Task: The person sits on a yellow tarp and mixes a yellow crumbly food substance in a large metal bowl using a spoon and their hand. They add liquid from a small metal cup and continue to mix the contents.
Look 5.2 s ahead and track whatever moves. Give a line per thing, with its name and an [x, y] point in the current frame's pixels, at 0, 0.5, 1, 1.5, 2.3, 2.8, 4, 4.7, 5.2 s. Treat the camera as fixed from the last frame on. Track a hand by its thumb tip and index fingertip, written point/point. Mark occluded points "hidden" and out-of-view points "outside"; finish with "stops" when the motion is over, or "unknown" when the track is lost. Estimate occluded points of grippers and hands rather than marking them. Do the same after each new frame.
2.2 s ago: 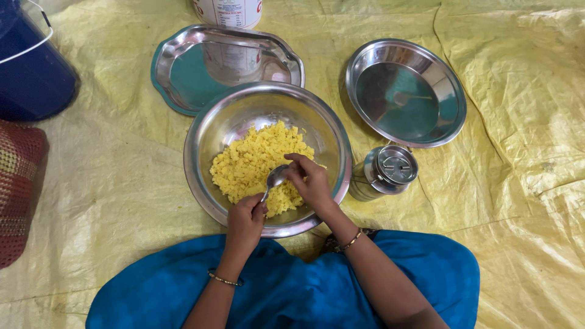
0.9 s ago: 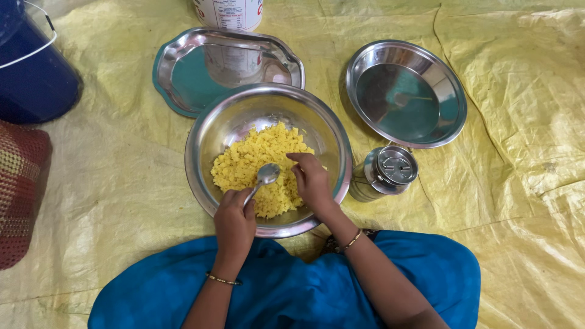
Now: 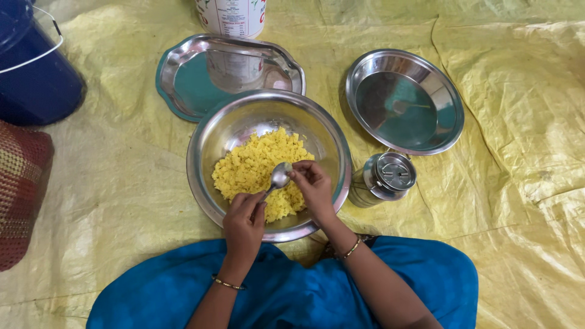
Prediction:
metal spoon: [274, 185] [278, 183] [264, 181] [262, 181] [274, 188] [276, 190] [362, 170] [395, 189] [395, 189]
left hand: [264, 204]/[264, 192] [267, 203]/[266, 192] [259, 200]/[258, 191] [256, 201]/[260, 195] [267, 207]/[271, 202] [269, 208]/[273, 205] [352, 183]/[354, 171] [329, 200]/[325, 182] [213, 188]/[189, 173]
right hand: [292, 173]/[292, 165] [283, 186]/[297, 160] [300, 168]/[298, 166] [308, 162]/[297, 170] [282, 182]/[291, 170] [284, 184]/[294, 177] [274, 191]/[275, 173] [285, 186]/[288, 160] [269, 144]/[283, 127]

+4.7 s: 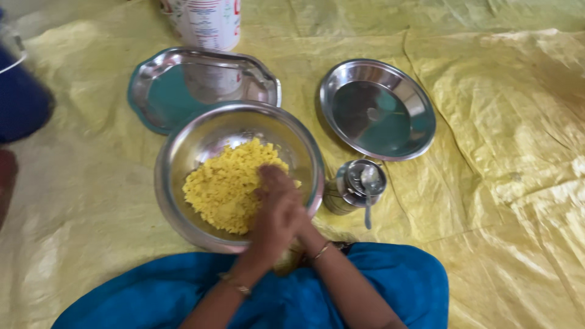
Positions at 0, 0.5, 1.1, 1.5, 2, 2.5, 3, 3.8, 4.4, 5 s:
yellow crumbly food mixture: [233, 186] [237, 189] [233, 188] [234, 192] [243, 192] [231, 190] [239, 191] [237, 187] [238, 195] [243, 198]
left hand: [299, 207]/[295, 189] [186, 199]/[161, 184] [174, 197]/[165, 188] [179, 200]/[159, 191] [177, 199]/[156, 191] [173, 201]/[152, 193] [175, 202]/[152, 193] [171, 201]/[152, 194] [173, 202]/[157, 190] [173, 204]/[167, 200]
right hand: [257, 195]/[260, 168] [244, 152]/[260, 135] [197, 227]/[190, 205] [242, 189]/[238, 167] [192, 182]/[199, 160] [245, 238]/[232, 216] [225, 168]/[225, 148] [220, 236]/[206, 224] [241, 182]/[229, 164] [248, 165]/[253, 161]

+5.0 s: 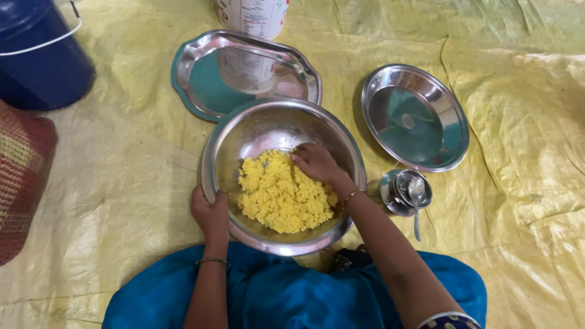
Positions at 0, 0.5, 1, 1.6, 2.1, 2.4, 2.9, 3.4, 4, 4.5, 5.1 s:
yellow crumbly food mixture: [284, 192] [276, 190] [271, 188] [277, 190] [274, 189] [276, 187] [272, 186] [277, 182] [281, 187] [284, 186] [287, 185]
left hand: [221, 190]/[215, 185] [222, 187]/[209, 179] stops
right hand: [293, 159]/[294, 156] [277, 196]/[300, 159] [256, 211]/[248, 180] [285, 166]/[276, 143] [299, 181]/[286, 181] [263, 210]/[261, 177] [260, 181]/[263, 155] [298, 151]/[290, 149] [229, 166]/[231, 159] [288, 216]/[280, 206] [309, 165]/[315, 157]

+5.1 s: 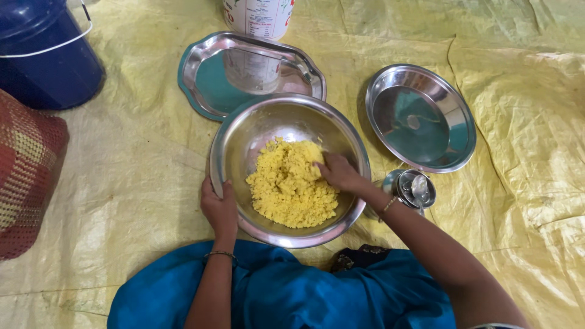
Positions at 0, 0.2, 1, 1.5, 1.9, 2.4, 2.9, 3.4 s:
left hand: [227, 181]/[216, 172] [228, 181]/[218, 177] [227, 185]/[218, 180] [228, 185]/[219, 181] [230, 183]/[217, 177] [226, 183]/[217, 176] [230, 184]/[215, 177] [236, 189]/[211, 176]
right hand: [313, 163]/[320, 155] [306, 202]/[324, 190] [270, 214]/[269, 197] [308, 162]/[305, 140] [296, 147]/[296, 133] [235, 178]/[240, 170] [295, 230]/[278, 206] [268, 197]/[251, 168]

